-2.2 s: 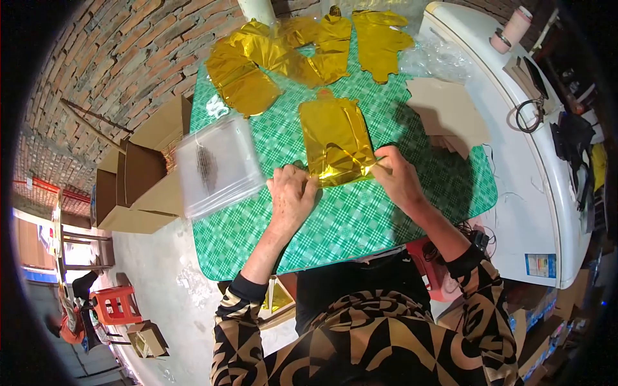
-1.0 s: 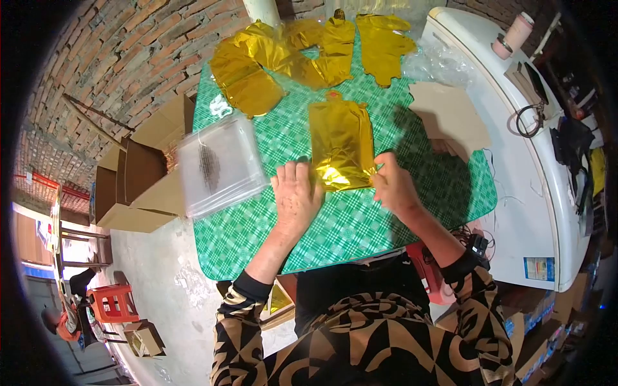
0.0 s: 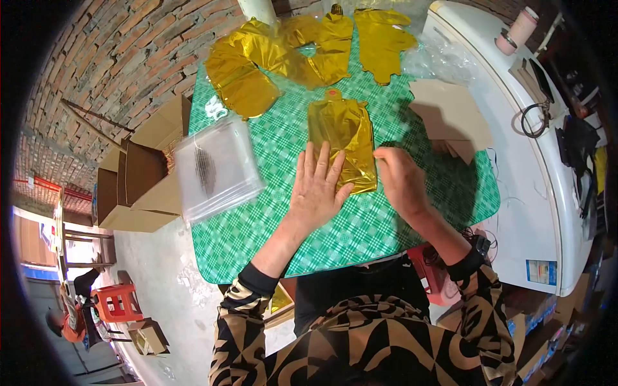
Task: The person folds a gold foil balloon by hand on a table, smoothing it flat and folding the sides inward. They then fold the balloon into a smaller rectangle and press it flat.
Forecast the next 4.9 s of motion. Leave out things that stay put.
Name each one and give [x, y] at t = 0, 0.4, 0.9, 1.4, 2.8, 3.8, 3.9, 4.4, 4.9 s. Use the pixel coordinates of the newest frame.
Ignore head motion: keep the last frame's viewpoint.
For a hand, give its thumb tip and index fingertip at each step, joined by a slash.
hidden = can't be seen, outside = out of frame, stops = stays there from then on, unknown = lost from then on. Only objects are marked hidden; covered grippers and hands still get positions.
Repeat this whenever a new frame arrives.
folded gold foil balloon: [342, 144] [339, 140] [340, 143] [340, 145] [341, 194] [344, 193] [345, 194] [347, 223] [338, 261]
left hand: [350, 185]/[339, 152] [350, 186]/[337, 150] [349, 186]/[336, 151] [350, 186]/[338, 151] [310, 227]/[297, 195] [329, 237]/[321, 206] [328, 238]/[322, 208] [296, 275]/[296, 265] [318, 272]/[333, 276]
right hand: [374, 166]/[377, 148] [347, 188]/[349, 149] [326, 160]/[311, 138] [316, 141]/[303, 123] [362, 251]/[362, 216] [362, 252]/[363, 217] [363, 254]/[364, 219] [382, 258]/[372, 244] [374, 286]/[363, 279]

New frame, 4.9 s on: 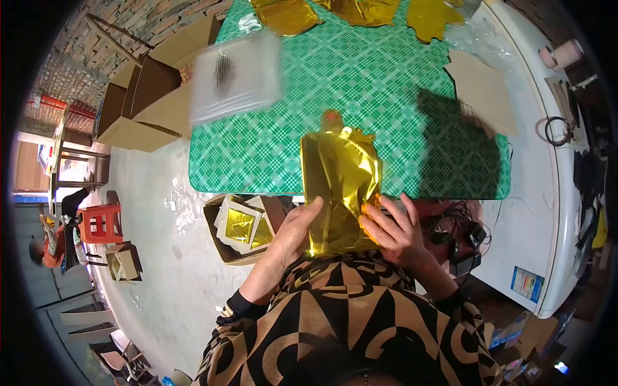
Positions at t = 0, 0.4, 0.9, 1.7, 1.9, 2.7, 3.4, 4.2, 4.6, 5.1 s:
folded gold foil balloon: [341, 191] [331, 181] [374, 132] [351, 161] [351, 160] [353, 159] [353, 161] [354, 165] stops
left hand: [317, 197]/[332, 206] [311, 190]/[320, 200] [326, 136]/[344, 113] [326, 186]/[340, 168] [327, 186]/[340, 168] [332, 190]/[343, 167] [329, 188]/[346, 160] [306, 177]/[331, 143] [325, 107]/[325, 101] [321, 103]/[316, 106]
right hand: [372, 229]/[363, 217] [395, 213]/[402, 175] [387, 145]/[395, 116] [387, 194]/[377, 177] [389, 197]/[379, 179] [384, 144]/[392, 143] [377, 149]/[389, 154] [382, 151]/[390, 151] [384, 150]/[391, 151] [386, 147]/[394, 148]

